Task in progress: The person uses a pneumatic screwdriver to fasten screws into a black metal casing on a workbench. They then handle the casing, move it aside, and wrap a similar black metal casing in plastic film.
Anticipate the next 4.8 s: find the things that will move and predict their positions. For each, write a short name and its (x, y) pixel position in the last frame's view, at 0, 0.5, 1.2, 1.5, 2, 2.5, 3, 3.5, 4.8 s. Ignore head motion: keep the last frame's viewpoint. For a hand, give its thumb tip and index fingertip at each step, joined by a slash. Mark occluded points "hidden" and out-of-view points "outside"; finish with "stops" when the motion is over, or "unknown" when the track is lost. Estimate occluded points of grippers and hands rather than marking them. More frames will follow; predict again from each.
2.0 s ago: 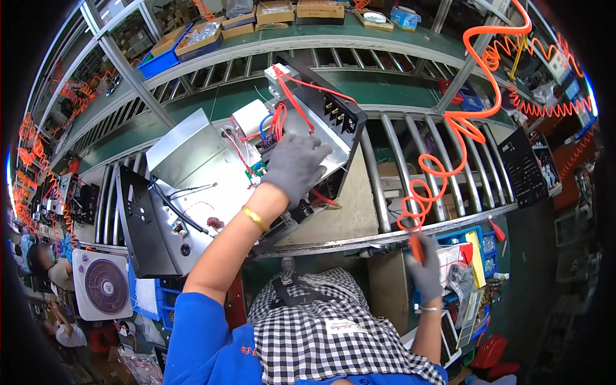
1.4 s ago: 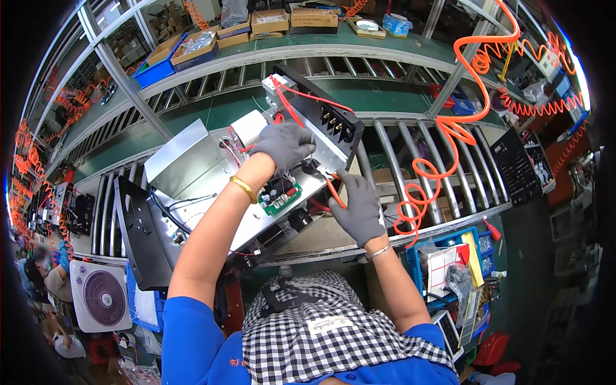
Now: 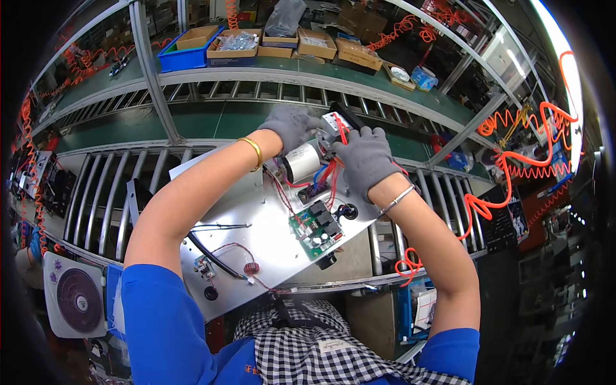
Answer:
open metal chassis with wiring and black end panels: (269, 217) (269, 217) (269, 217) (269, 217) (269, 217) (269, 217) (259, 220) (268, 195) (300, 208)
orange-handled cutters: (332, 150) (329, 150) (361, 296) (396, 310) (437, 314) hidden hidden hidden hidden
left hand: (314, 133)/(320, 130) (304, 138)/(307, 137) (436, 160)/(432, 168) (437, 198)/(428, 189) (436, 212)/(437, 175) (128, 279)/(114, 250) (175, 316)/(157, 283) (257, 303)/(256, 268) (202, 240)/(179, 235)
right hand: (354, 163)/(345, 150) (349, 166)/(342, 157) (364, 310)/(367, 289) (395, 323)/(402, 307) (432, 316)/(444, 309) (406, 199)/(416, 179) (408, 154)/(394, 144) (380, 100)/(374, 97) (406, 135)/(426, 120)

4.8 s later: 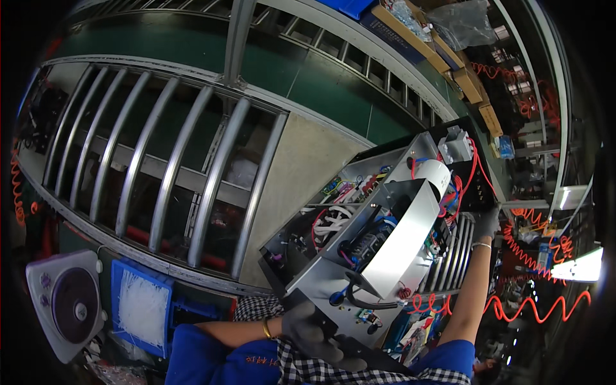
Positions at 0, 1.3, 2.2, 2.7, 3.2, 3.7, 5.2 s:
open metal chassis with wiring and black end panels: (380, 241) (378, 235) (387, 222) (393, 231) (409, 232) (439, 247) (441, 248)
left hand: (354, 334)/(364, 359) (326, 335)/(337, 344) (306, 273)/(281, 192) (247, 155)/(261, 129) (320, 207)/(317, 159) (391, 231)/(388, 202) (414, 244)/(404, 217)
right hand: (479, 204)/(497, 199) (501, 213)/(493, 204) (482, 204)/(472, 193) (475, 248)/(467, 236) (381, 289)/(371, 286) (453, 287)/(455, 284) (492, 216)/(499, 207)

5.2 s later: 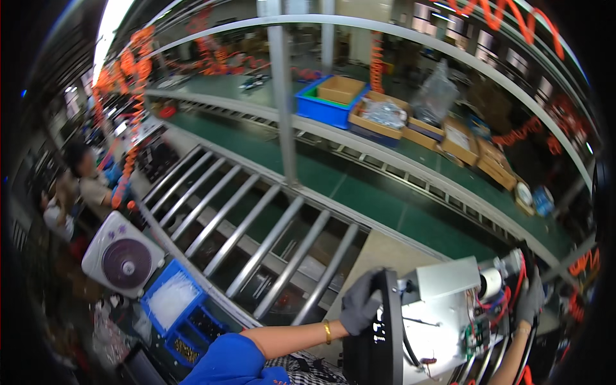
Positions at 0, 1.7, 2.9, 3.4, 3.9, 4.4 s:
open metal chassis with wiring and black end panels: (443, 318) (453, 304) outside stops
black vented panel with display window: (144, 369) (144, 369) (144, 369) (144, 369) (158, 374) (159, 374)
left hand: (382, 291)/(380, 270) (429, 341)/(428, 309) (238, 381)/(241, 374) outside outside outside
right hand: (528, 280)/(537, 267) (533, 284)/(547, 267) (339, 356)/(345, 323) outside (183, 374)/(188, 372) (185, 371)/(192, 367)

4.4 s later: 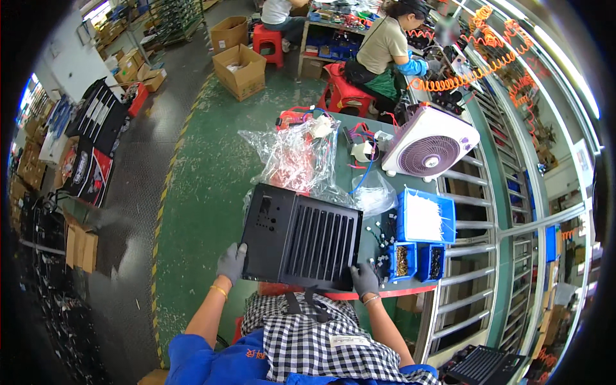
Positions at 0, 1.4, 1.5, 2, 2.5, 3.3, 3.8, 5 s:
black vented panel with display window: (302, 238) (296, 158) stops
left hand: (245, 245)/(238, 249) (243, 174)/(234, 177) (243, 177)/(235, 180) (248, 210)/(244, 218) (236, 213)/(241, 215) (241, 229)/(240, 222) (251, 268)/(248, 264) (285, 281)/(284, 274)
right hand: (352, 267)/(357, 268) (357, 191)/(357, 189) (358, 207)/(361, 203) (351, 227)/(352, 230) (362, 230)/(356, 233) (356, 238)/(358, 230) (320, 275)/(322, 269) (343, 268)/(348, 264)

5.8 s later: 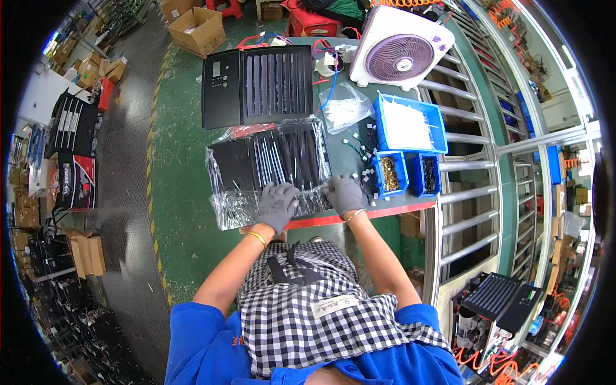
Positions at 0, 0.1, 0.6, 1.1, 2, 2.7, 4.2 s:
left hand: (297, 203)/(297, 193) (301, 202)/(302, 192) (301, 210)/(304, 189) (312, 175)/(304, 169) (307, 148)/(301, 129) (309, 146)/(313, 133) (317, 161)/(315, 136)
right hand: (326, 188)/(335, 183) (326, 186)/(333, 184) (317, 185)/(320, 190) (318, 193)/(317, 194) (311, 213)/(315, 217) (295, 180)/(293, 188) (352, 212)/(339, 222)

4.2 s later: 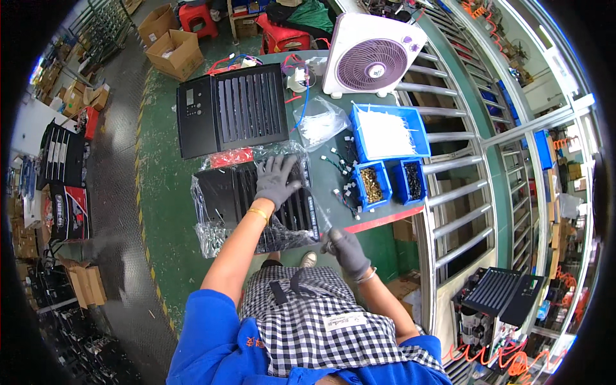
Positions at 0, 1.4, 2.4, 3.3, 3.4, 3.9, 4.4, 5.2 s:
black vented panel: (256, 202) (255, 207) (264, 216) (262, 211) (261, 211) (260, 211) (259, 211) (254, 213)
clear plastic film: (252, 204) (251, 209) (248, 214) (239, 210) (237, 210) (227, 218) (220, 223) (208, 221)
left hand: (296, 180)/(292, 156) (282, 160)/(275, 156) (268, 156)/(265, 153) (262, 177)/(258, 178) (261, 174)/(257, 176) (255, 154)/(252, 152) (234, 200)/(228, 196) (225, 164)/(223, 158)
right hand: (334, 231)/(322, 242) (285, 220)/(283, 215) (263, 251)/(266, 243) (238, 224)/(245, 227) (237, 226)/(244, 229) (234, 270)/(236, 266) (224, 237)/(238, 232) (210, 264)/(217, 263)

